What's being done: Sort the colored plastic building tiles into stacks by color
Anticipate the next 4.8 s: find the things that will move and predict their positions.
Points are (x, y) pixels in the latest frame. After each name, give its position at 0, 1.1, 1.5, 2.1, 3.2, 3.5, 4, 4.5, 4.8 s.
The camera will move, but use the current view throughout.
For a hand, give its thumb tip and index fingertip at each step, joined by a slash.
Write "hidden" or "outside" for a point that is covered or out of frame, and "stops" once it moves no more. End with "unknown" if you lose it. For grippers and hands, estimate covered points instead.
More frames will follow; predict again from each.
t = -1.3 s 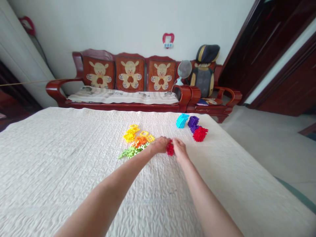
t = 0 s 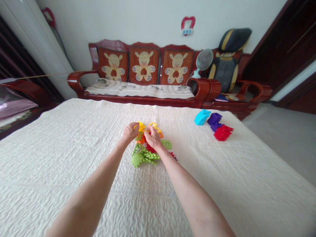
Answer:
stack of red tiles: (223, 133) (223, 133) (223, 133) (223, 133) (223, 133) (223, 133) (229, 130) (216, 134) (196, 139)
bunch of yellow tiles: (141, 128) (138, 127) (138, 127) (109, 131) (109, 129) (109, 126) stops
bunch of orange tiles: (143, 138) (135, 135) (133, 138) (106, 138) (105, 135) (109, 132) stops
bunch of green tiles: (146, 156) (141, 161) (105, 148) stops
left hand: (137, 126)/(140, 125) (126, 148)/(128, 139) (151, 133)/(156, 129) (143, 131)/(141, 125) (131, 136)/(131, 130) (148, 137)/(148, 135) (152, 137)/(152, 136) stops
right hand: (147, 131)/(146, 126) (147, 130)/(146, 127) (178, 141)/(176, 138) (180, 142)/(178, 138) (182, 142)/(178, 139) (182, 143)/(178, 139) (228, 127)/(232, 122) (216, 127)/(214, 131) (203, 127)/(201, 127)

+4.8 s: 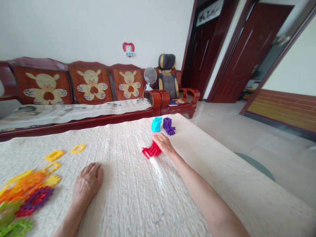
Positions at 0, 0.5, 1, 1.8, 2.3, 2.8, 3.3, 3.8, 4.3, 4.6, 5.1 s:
stack of light blue tiles: (157, 124) (157, 124) (157, 124) (157, 124) (157, 124) (157, 124) (157, 124) (157, 124) (147, 123) (108, 133) (35, 177)
stack of red tiles: (154, 149) (143, 160) stops
small stack of purple tiles: (171, 130) (169, 128) (165, 130) (126, 161) stops
stack of purple square tiles: (167, 123) (167, 123) (167, 123) (165, 122) (165, 125) (139, 140) (105, 184) stops
right hand: (156, 135)/(155, 135) (165, 131)/(171, 123) (160, 134)/(163, 128) (163, 128)/(166, 118) (165, 130)/(166, 121) (134, 148)/(140, 132) (154, 128)/(162, 121) (153, 131)/(160, 122) (144, 131)/(148, 122) (109, 145)/(112, 130) (99, 154)/(106, 139)

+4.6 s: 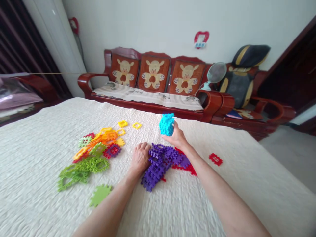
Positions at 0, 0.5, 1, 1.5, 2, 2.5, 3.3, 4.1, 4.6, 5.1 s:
stack of light blue tiles: (167, 124) (121, 134) stops
stack of red tiles: (187, 165) (187, 165) (188, 159) (163, 147) (165, 145) stops
small stack of purple tiles: (174, 157) (174, 157) (174, 155) (154, 144) (148, 140) stops
stack of purple square tiles: (156, 169) (156, 169) (156, 169) (144, 164) (117, 169) (116, 172) (116, 172) (55, 167) (41, 170) (41, 170)
bunch of green tiles: (84, 169) (84, 169) (84, 169) (84, 169) (84, 169) (84, 169) (84, 169) (32, 180) (5, 201) (5, 201)
left hand: (151, 153)/(152, 150) (150, 153)/(152, 150) (146, 150)/(151, 149) (134, 192)/(142, 189) (125, 184)/(132, 176) (127, 185)/(134, 179) (130, 192)/(138, 188) (99, 157)/(104, 156) (102, 175)/(108, 169) (99, 174)/(106, 167)
right hand: (163, 135)/(169, 122) (160, 142)/(166, 130) (191, 163)/(197, 159) (154, 154)/(159, 148) (165, 150)/(166, 143) (210, 157)/(211, 157) (196, 188)/(204, 181) stops

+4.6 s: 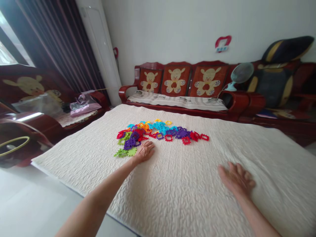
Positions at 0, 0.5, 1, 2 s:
stack of red tiles: (194, 136) (194, 136) (194, 136) (202, 136)
left hand: (154, 150)/(156, 148) (152, 149)/(154, 147) (152, 148)/(154, 147) (202, 138)/(203, 134)

